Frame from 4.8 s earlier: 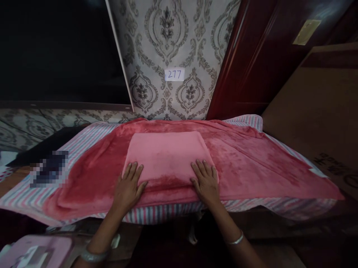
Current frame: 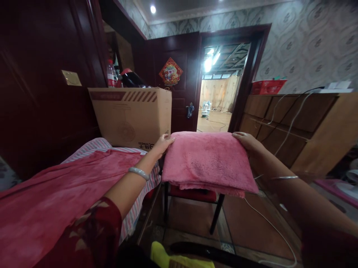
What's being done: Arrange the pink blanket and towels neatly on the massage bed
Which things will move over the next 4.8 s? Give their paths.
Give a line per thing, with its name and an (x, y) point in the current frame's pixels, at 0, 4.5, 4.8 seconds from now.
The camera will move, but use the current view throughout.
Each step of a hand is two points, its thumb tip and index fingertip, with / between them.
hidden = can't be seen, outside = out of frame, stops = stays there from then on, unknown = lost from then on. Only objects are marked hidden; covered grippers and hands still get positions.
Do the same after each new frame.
large coral-pink plush blanket: (39, 208) outside outside

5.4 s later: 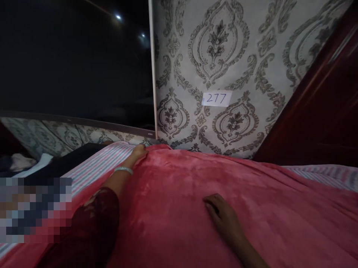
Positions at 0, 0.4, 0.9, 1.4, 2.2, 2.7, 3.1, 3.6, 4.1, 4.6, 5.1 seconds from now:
large coral-pink plush blanket: (215, 212) (214, 212) (215, 212) (213, 207) (211, 202) (206, 212) (209, 214) (215, 216) (215, 216) (212, 202) (212, 202)
left hand: (148, 150)/(147, 151) (165, 180)/(163, 183) (154, 152)/(152, 152) unknown
right hand: (208, 203)/(202, 203) (208, 203)/(202, 203) (208, 203)/(202, 202) (209, 203)/(202, 202) (209, 206)/(205, 205) (208, 206)/(204, 205) (208, 206)/(203, 204) (209, 203)/(201, 201) (209, 201)/(201, 199) (190, 152)/(189, 149) (186, 163)/(184, 164)

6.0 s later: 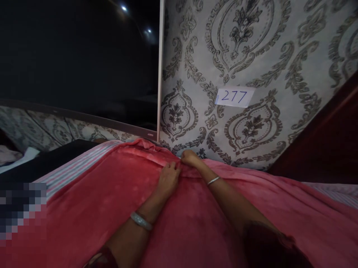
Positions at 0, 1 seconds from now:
left hand: (177, 172)/(179, 172) (181, 174)/(177, 165)

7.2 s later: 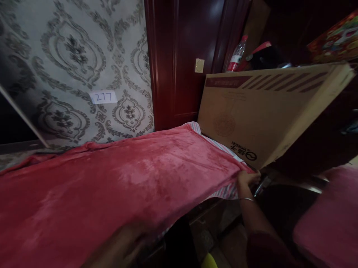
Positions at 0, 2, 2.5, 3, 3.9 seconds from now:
large coral-pink plush blanket: (117, 186) hidden (143, 186) stops
left hand: (142, 238)/(150, 236) (154, 198)/(154, 180) (151, 218)/(153, 202) outside/(113, 242) outside

